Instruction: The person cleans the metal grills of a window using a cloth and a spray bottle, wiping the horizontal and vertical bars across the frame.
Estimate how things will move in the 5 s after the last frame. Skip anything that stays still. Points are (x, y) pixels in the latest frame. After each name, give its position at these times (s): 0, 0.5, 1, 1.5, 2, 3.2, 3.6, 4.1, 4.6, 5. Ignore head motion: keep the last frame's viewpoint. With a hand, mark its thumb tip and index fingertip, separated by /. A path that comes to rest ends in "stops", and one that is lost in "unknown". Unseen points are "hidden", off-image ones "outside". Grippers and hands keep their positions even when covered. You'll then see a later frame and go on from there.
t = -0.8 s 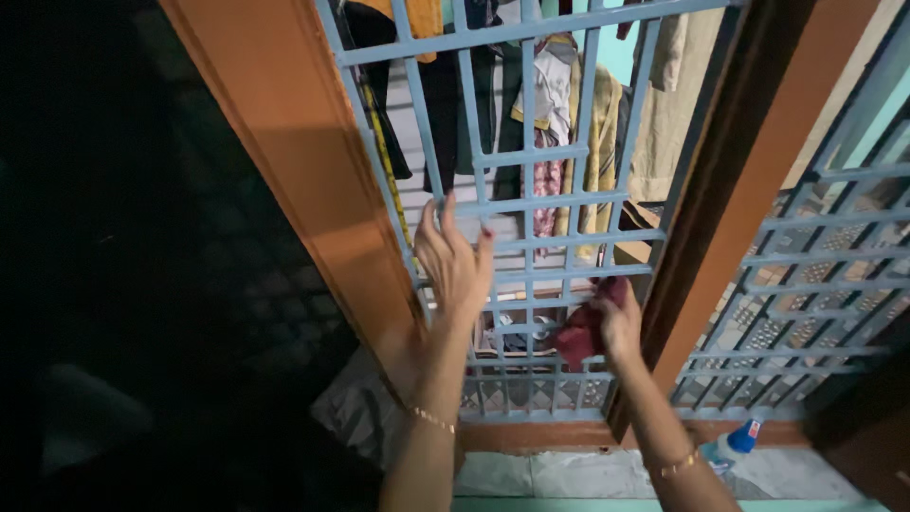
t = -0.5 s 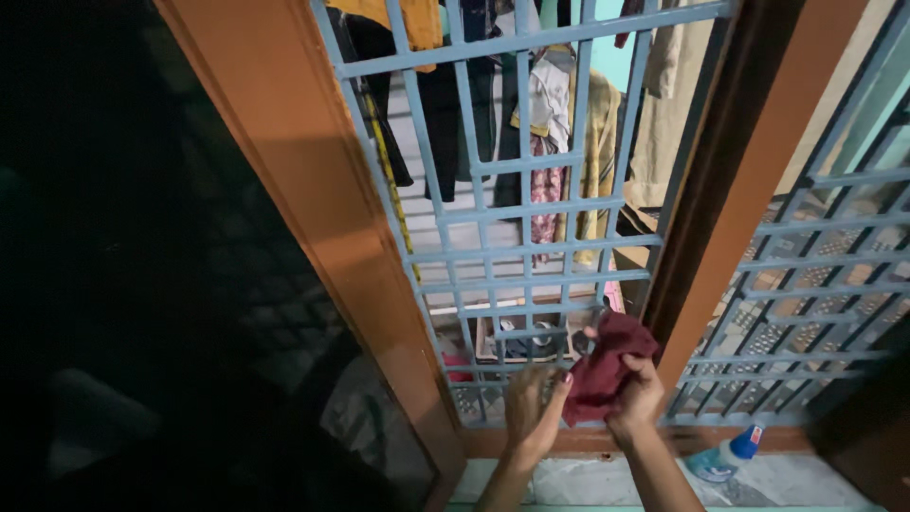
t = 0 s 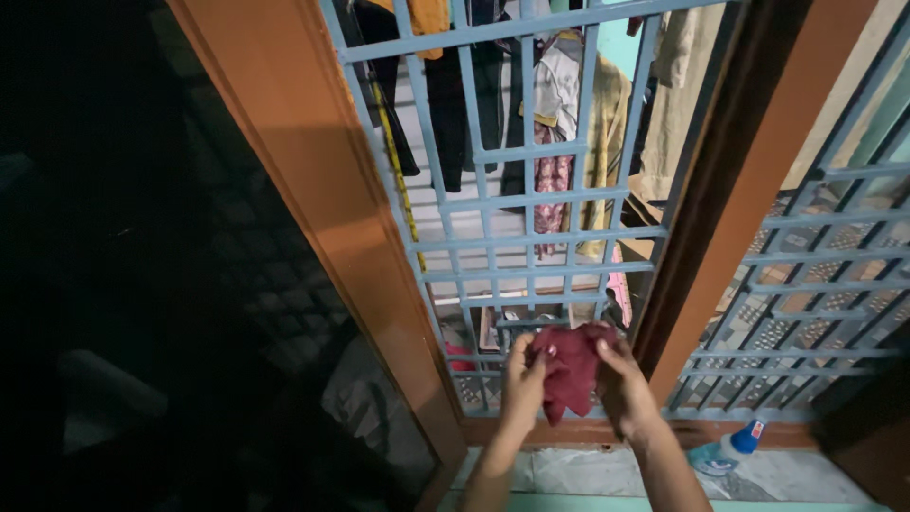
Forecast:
maroon cloth: (570, 367) (571, 356) (570, 372) (547, 385) (560, 398) (570, 413) (587, 369) (618, 340) (621, 331) (611, 352)
left hand: (550, 348)/(547, 339) (534, 350)/(535, 338) (549, 357)/(558, 357) (510, 367)/(546, 347) (512, 359)/(541, 361) (531, 379)/(564, 369) (576, 368)/(576, 344) (606, 327)/(587, 308) (605, 317)/(591, 306) (599, 340)/(582, 324)
right hand: (602, 350)/(598, 333) (592, 357)/(598, 340) (565, 361)/(583, 336) (567, 369)/(576, 343) (583, 317)/(600, 315) (565, 364)/(573, 344) (652, 285)/(653, 271) (666, 266)/(727, 248) (676, 260)/(732, 236) (681, 260)/(738, 235)

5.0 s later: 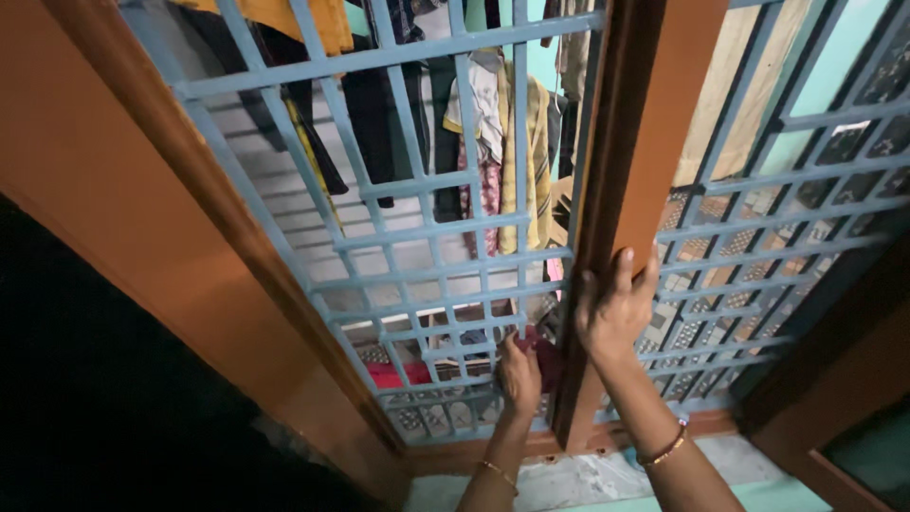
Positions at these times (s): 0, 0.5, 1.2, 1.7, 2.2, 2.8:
maroon cloth: (543, 358) (541, 359) (500, 377) (509, 372) stops
left hand: (531, 348)/(514, 333) (533, 346)/(516, 330) (490, 376)/(464, 376) (503, 351)/(501, 347) (497, 354)/(480, 342) (483, 345)/(478, 334)

